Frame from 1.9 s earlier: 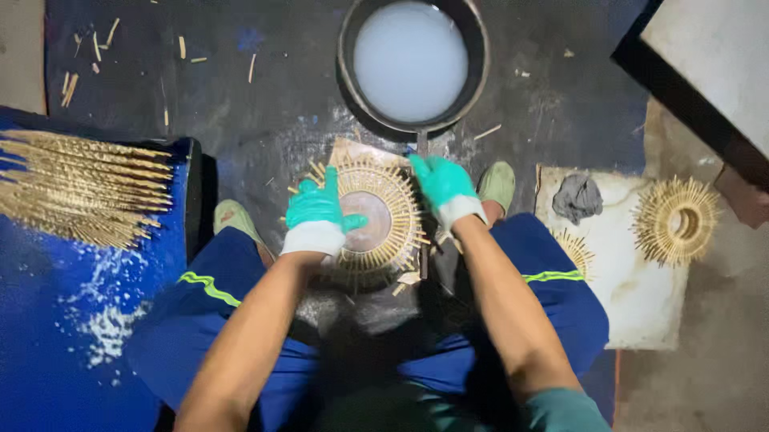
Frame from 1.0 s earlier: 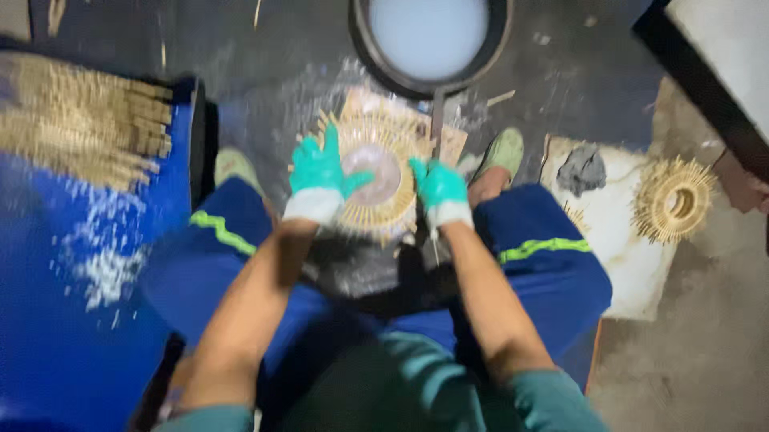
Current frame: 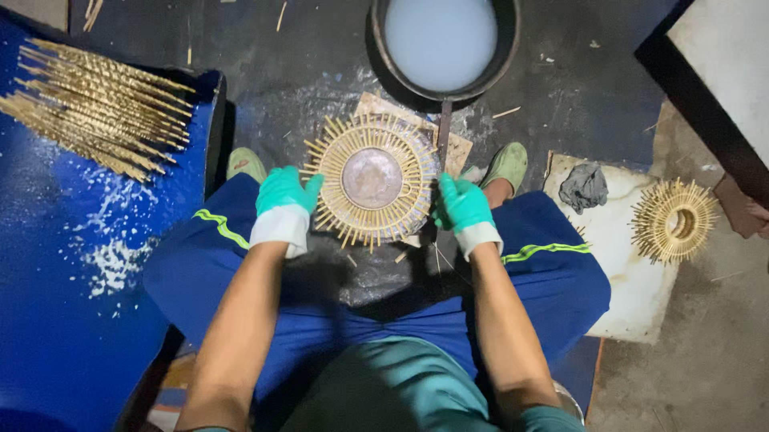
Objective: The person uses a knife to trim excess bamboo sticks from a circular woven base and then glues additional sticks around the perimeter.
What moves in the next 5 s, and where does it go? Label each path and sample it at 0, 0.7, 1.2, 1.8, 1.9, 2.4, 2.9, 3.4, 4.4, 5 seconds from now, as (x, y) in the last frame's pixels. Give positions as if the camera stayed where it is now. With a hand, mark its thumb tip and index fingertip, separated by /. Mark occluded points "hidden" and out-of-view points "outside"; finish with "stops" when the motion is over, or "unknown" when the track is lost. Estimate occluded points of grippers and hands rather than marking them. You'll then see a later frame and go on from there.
woven bamboo sunburst ring: (371, 178) (375, 191) (369, 194) (373, 177) (374, 182) (380, 182) (386, 187) (485, 203) (359, 184) (352, 180)
long dark knife: (440, 170) (440, 170) (440, 170) (440, 170) (440, 170) (440, 170) (440, 170) (440, 170) (418, 168) (431, 184)
round wooden disc with tab: (371, 178) (376, 191) (371, 195) (373, 177) (374, 182) (380, 184) (396, 183) (473, 198) (356, 185) (353, 182)
left hand: (320, 181)/(296, 179) (360, 198)/(320, 161) (361, 206)/(319, 170) (328, 171)/(285, 151) (326, 165)/(285, 150) (357, 189)/(302, 154) (333, 171)/(345, 177) (466, 216)/(483, 183) (359, 182)/(356, 178) (363, 198)/(371, 162)
right hand: (444, 178)/(443, 197) (448, 146)/(452, 162) (421, 176)/(438, 187) (448, 168)/(448, 195) (443, 177)/(445, 202) (421, 193)/(439, 205) (420, 163)/(429, 174) (478, 175)/(454, 166) (409, 194)/(421, 202) (428, 173)/(418, 186)

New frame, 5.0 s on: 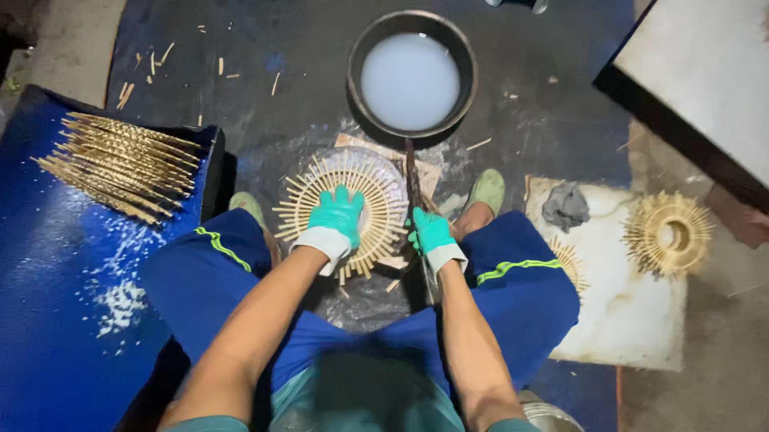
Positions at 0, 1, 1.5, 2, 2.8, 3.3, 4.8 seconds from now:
woven bamboo sunburst ring: (341, 216) (329, 188) (332, 187) (334, 188) (340, 192) stops
long dark knife: (421, 221) (427, 257) (419, 264) (422, 260) (430, 268) stops
round wooden disc with tab: (342, 217) (331, 190) (334, 189) (336, 191) (342, 195) stops
left hand: (352, 231)/(357, 200) (353, 206)/(347, 174) (352, 210)/(357, 175) (354, 201)/(359, 181) (359, 213)/(359, 175) (356, 214)/(362, 189) (356, 221)/(367, 184)
right hand: (415, 210)/(408, 223) (429, 241)/(428, 225) (421, 243)/(416, 231) (423, 241)/(414, 235) (433, 249)/(428, 238) (429, 244)/(423, 235) (436, 243)/(427, 232)

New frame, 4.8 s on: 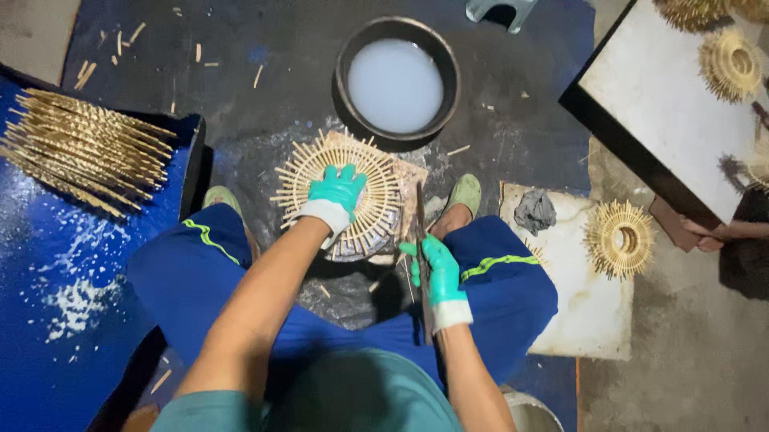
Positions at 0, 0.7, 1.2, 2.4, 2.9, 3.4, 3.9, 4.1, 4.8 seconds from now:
left hand: (348, 222)/(360, 186) (354, 219)/(352, 178) (350, 216)/(356, 176) (356, 219)/(357, 175) (358, 216)/(360, 179) (351, 217)/(349, 170) (356, 217)/(359, 181) (354, 214)/(360, 179) (357, 217)/(355, 175)
right hand: (429, 243)/(418, 233) (424, 246)/(415, 246) (425, 247)/(414, 239) (434, 241)/(420, 232) (420, 242)/(405, 250) (428, 246)/(415, 237) (433, 242)/(422, 234) (428, 243)/(415, 240) (426, 244)/(414, 235)

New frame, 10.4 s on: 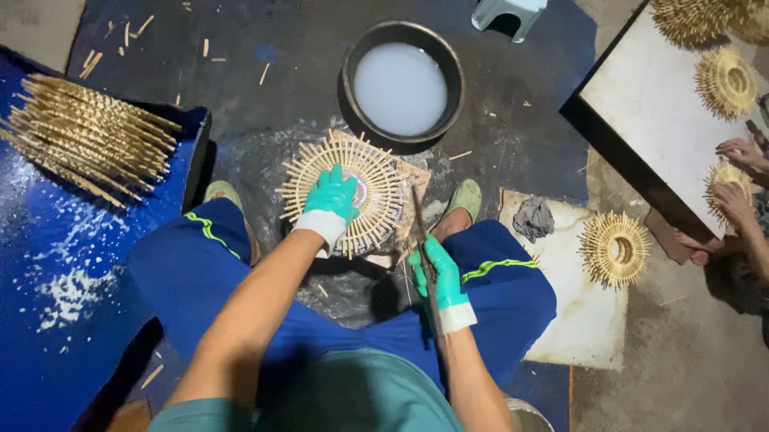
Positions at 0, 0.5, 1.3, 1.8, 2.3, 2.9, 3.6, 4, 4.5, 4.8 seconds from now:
left hand: (355, 215)/(354, 180) (353, 214)/(357, 187) (352, 213)/(354, 189) (346, 201)/(344, 171) (353, 211)/(344, 175) (355, 209)/(348, 174) (350, 209)/(353, 175) (357, 209)/(356, 177) (353, 213)/(356, 180) (353, 214)/(356, 184)
right hand: (431, 243)/(418, 237) (428, 244)/(421, 233) (428, 247)/(417, 235) (426, 239)/(412, 249) (417, 250)/(406, 235) (423, 245)/(415, 232) (421, 251)/(410, 239) (421, 250)/(410, 237) (422, 248)/(408, 252) (425, 251)/(420, 238)

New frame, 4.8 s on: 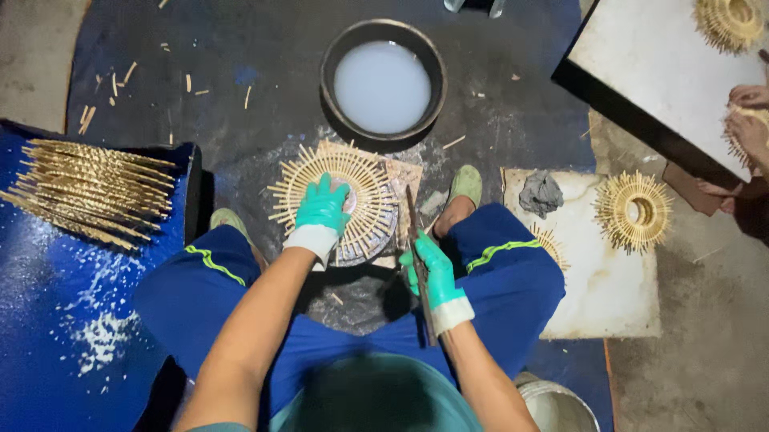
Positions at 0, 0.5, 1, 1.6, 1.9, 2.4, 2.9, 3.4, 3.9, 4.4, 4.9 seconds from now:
woven bamboo sunburst ring: (332, 202) (331, 205) (333, 206) (334, 209) (340, 205) (348, 193) (348, 192) (451, 140) (524, 266) (515, 236) hidden
long dark knife: (419, 265) (418, 268) (424, 272) (420, 271) (431, 283) (470, 135) (404, 177) (417, 121) (515, 237) (500, 228) hidden
round wooden disc with tab: (333, 200) (332, 203) (335, 204) (338, 206) (337, 202) (340, 229) stops
left hand: (348, 219)/(347, 188) (345, 222)/(348, 192) (341, 221)/(347, 194) (344, 220)/(350, 202) (338, 223)/(336, 191) (309, 206)/(307, 202) (307, 225)/(309, 210) (382, 188)/(375, 173) (328, 179)/(324, 167) (274, 215)/(251, 206) (89, 329)/(22, 356)
right hand: (423, 245)/(418, 233) (416, 252)/(405, 239) (424, 251)/(415, 238) (419, 252)/(409, 237) (438, 237)/(443, 216) (401, 160)/(407, 138) (392, 162)/(393, 153) (433, 182)/(435, 165) (513, 259)/(510, 261) (498, 245)/(498, 250) (362, 193)/(366, 191)

